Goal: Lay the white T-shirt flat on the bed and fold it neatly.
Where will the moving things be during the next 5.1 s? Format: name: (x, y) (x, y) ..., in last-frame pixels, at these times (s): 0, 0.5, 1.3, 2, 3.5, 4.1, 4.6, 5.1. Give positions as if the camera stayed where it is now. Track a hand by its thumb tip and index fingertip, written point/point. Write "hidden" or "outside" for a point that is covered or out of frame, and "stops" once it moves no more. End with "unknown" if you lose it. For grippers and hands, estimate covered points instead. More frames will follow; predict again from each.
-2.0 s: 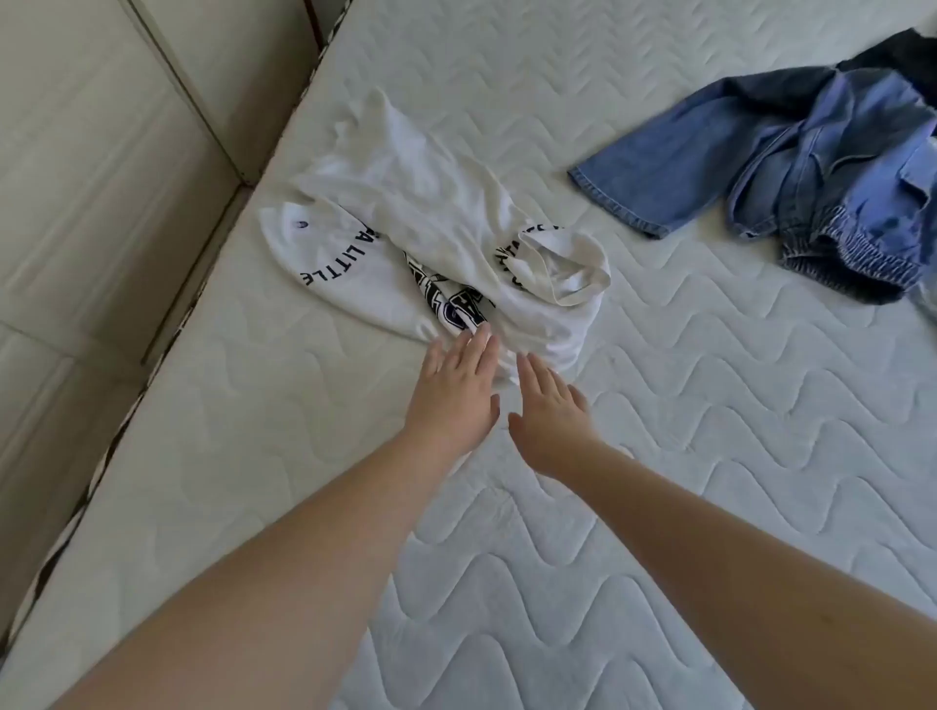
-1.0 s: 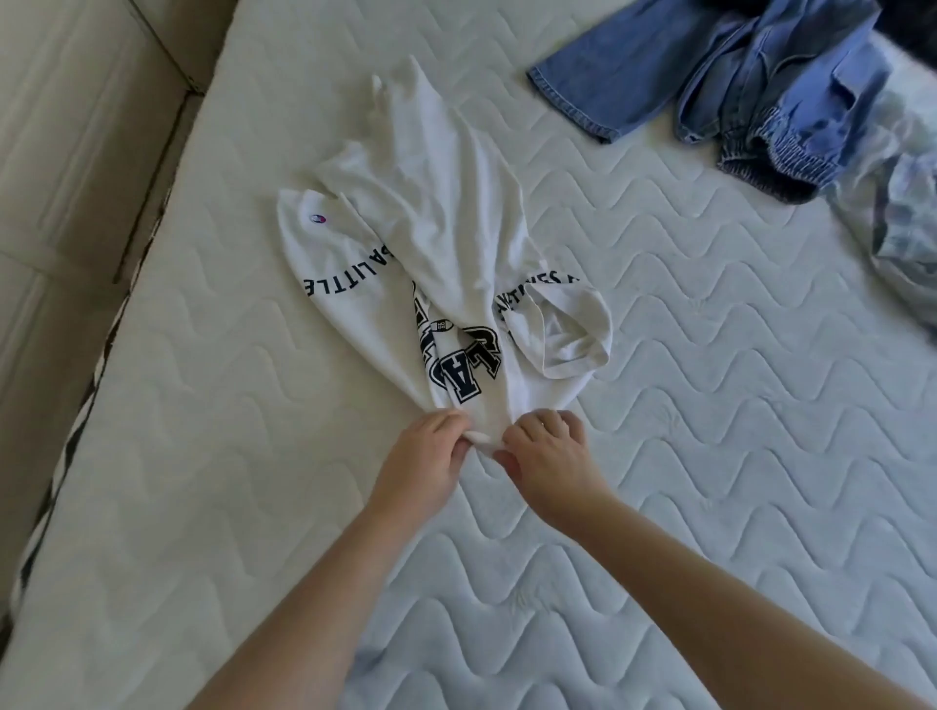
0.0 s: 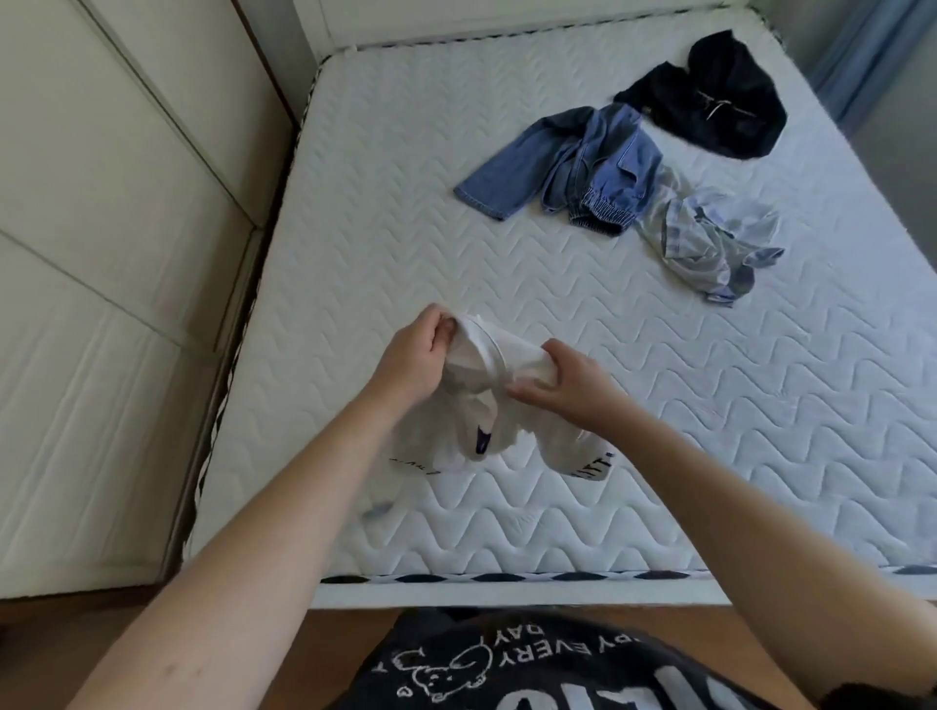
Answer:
white T-shirt with black lettering: (486, 403) (488, 395) (495, 356) (478, 310) (447, 319) (449, 323) (400, 370) (396, 382)
left hand: (449, 319)/(450, 335) (448, 273)/(441, 291) (404, 319)/(411, 339) (314, 134)/(317, 184) (425, 349)/(398, 317) (352, 312)/(360, 319) (314, 292)/(304, 260) (300, 320)/(302, 298)
right hand: (506, 384)/(536, 373) (517, 334)/(528, 354) (589, 212)/(568, 212) (619, 124)/(619, 140) (468, 123)/(441, 125) (524, 130)/(498, 142) (511, 295)/(513, 294) (523, 302)/(513, 303)

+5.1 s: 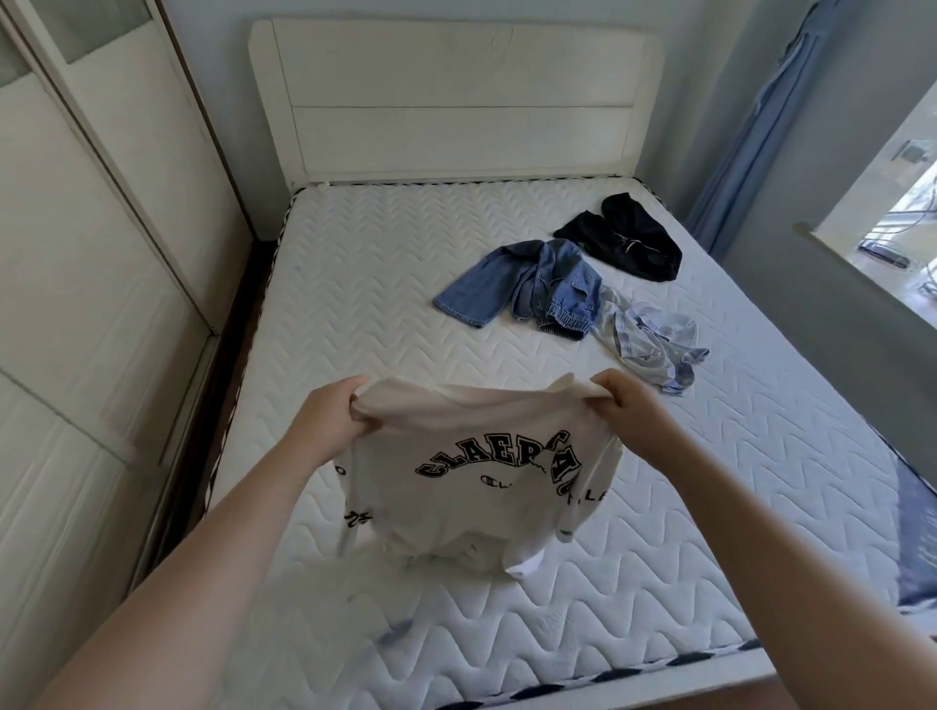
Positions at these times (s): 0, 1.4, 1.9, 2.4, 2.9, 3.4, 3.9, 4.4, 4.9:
white T-shirt with black lettering: (480, 476) (812, 706) (688, 608) (549, 465) (528, 459) (512, 449) (498, 475) stops
left hand: (381, 422)/(378, 402) (617, 483)/(604, 473) (551, 390)/(533, 382) (461, 345)/(457, 339) (447, 379)/(448, 375) (453, 360)/(445, 349) (492, 549)/(491, 518) (471, 649)/(482, 615) (436, 651)/(450, 632)
right hand: (590, 398)/(586, 399) outside (774, 376)/(781, 374) (607, 336)/(611, 334) (569, 357)/(567, 357) (540, 352)/(540, 338) (544, 531)/(534, 516) (604, 626)/(577, 595) (622, 616)/(609, 569)

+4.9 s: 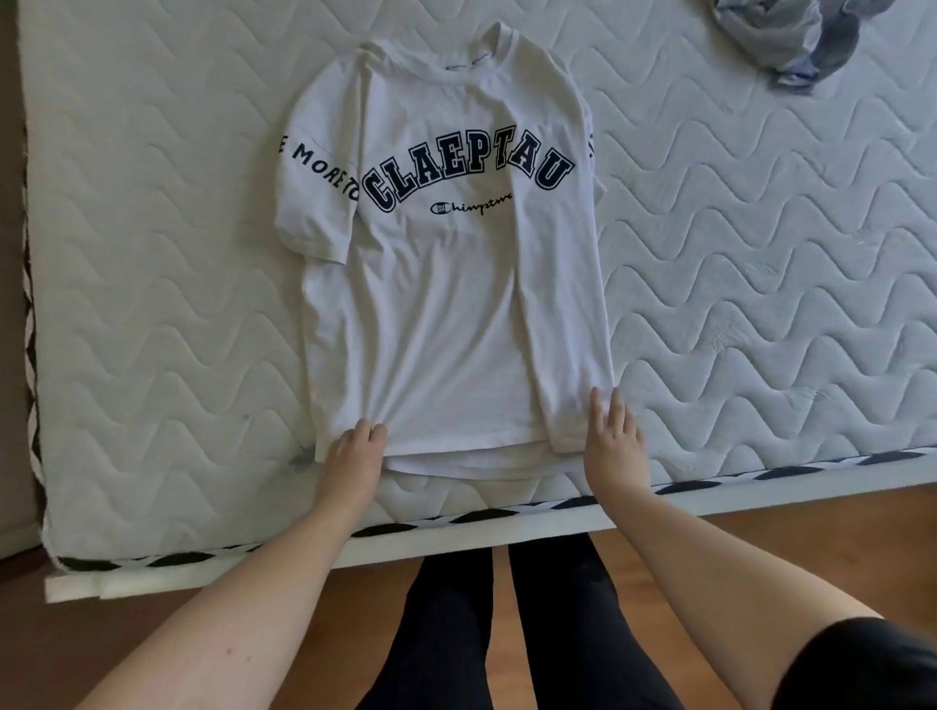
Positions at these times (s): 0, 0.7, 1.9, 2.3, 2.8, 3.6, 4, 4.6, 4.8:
white T-shirt with black lettering: (447, 261) (456, 269) (433, 292) (417, 290) (465, 171) hidden hidden hidden outside
left hand: (351, 485)/(370, 465) (321, 491)/(327, 470) (229, 456)/(234, 439) (200, 408)/(219, 388) outside unknown
right hand: (608, 446)/(603, 388) (647, 466)/(643, 462) (674, 461)/(661, 433) (716, 393)/(690, 365) outside unknown

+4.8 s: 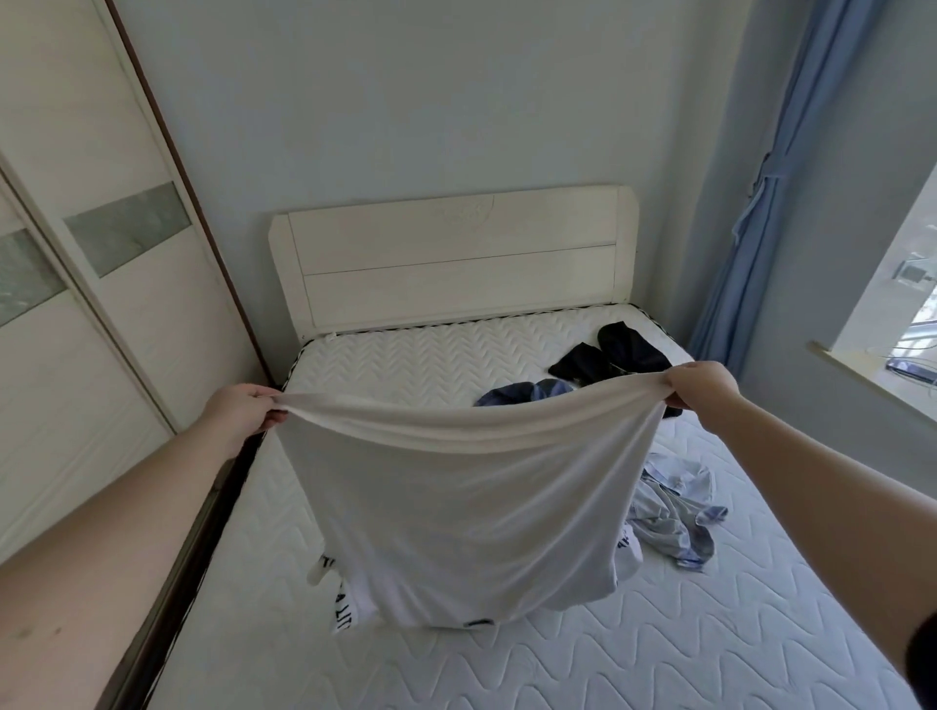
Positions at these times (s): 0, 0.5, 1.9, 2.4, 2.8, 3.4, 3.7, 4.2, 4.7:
white T-shirt with black lettering: (476, 505) (475, 465) (467, 682) (465, 705) outside outside outside (481, 709) outside
left hand: (263, 406)/(279, 401) (313, 336)/(318, 334) outside outside outside outside outside outside outside
right hand: (677, 381)/(661, 377) (626, 325)/(620, 324) outside outside outside outside outside outside outside

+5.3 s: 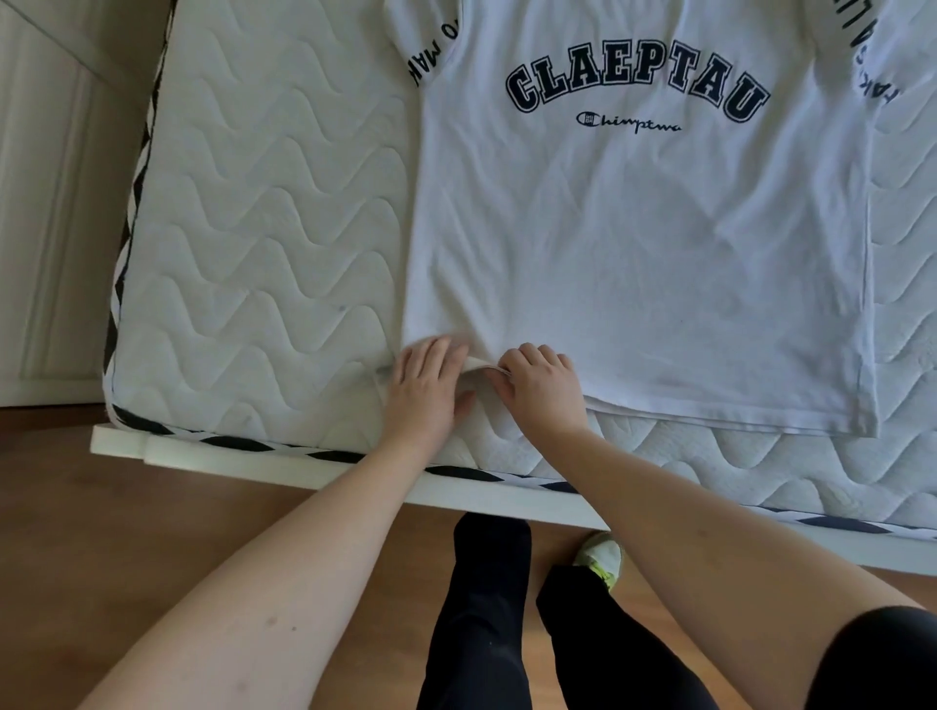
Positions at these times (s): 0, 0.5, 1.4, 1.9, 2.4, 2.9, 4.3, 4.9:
white T-shirt with black lettering: (637, 176) (636, 174) (632, 185) (648, 198) (662, 201) (676, 223) (674, 182) (696, 179)
left hand: (461, 393)/(458, 355) (399, 395)/(414, 370) (378, 410)/(402, 382) (618, 452)/(631, 421) (703, 430)/(718, 410) (681, 465)/(712, 447) (765, 210)/(792, 175) (893, 51)/(870, 3)
right hand: (499, 372)/(516, 382) (566, 424)/(531, 390) (594, 449)/(558, 410) (777, 468)/(766, 417) (863, 432)/(853, 419) (857, 469)/(854, 456) (907, 239)/(917, 232) (929, 113)/(917, 130)

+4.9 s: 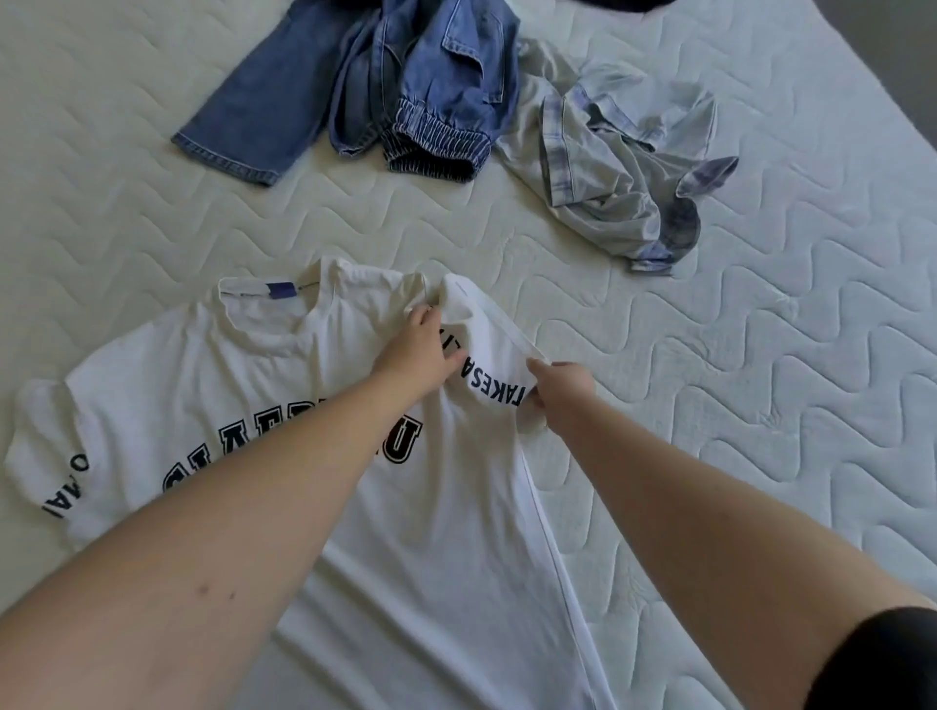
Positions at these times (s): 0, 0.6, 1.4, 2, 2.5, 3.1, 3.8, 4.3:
white T-shirt with black lettering: (351, 505) (387, 515) (348, 486) (324, 513) (323, 524) (313, 526) (313, 526) (301, 512)
left hand: (464, 344)/(436, 302) (547, 331)/(566, 318) (478, 290)/(473, 288) (512, 452)/(506, 405) (510, 506)/(513, 450) (367, 585)/(364, 521) (41, 561)/(24, 524) (54, 427)/(57, 434)
right hand: (531, 363)/(532, 375) (582, 440)/(587, 436) (594, 338)/(601, 344) (556, 435)/(579, 448) (598, 464)/(609, 440) (498, 520)/(500, 460) (174, 542)/(169, 488) (101, 490)/(86, 443)

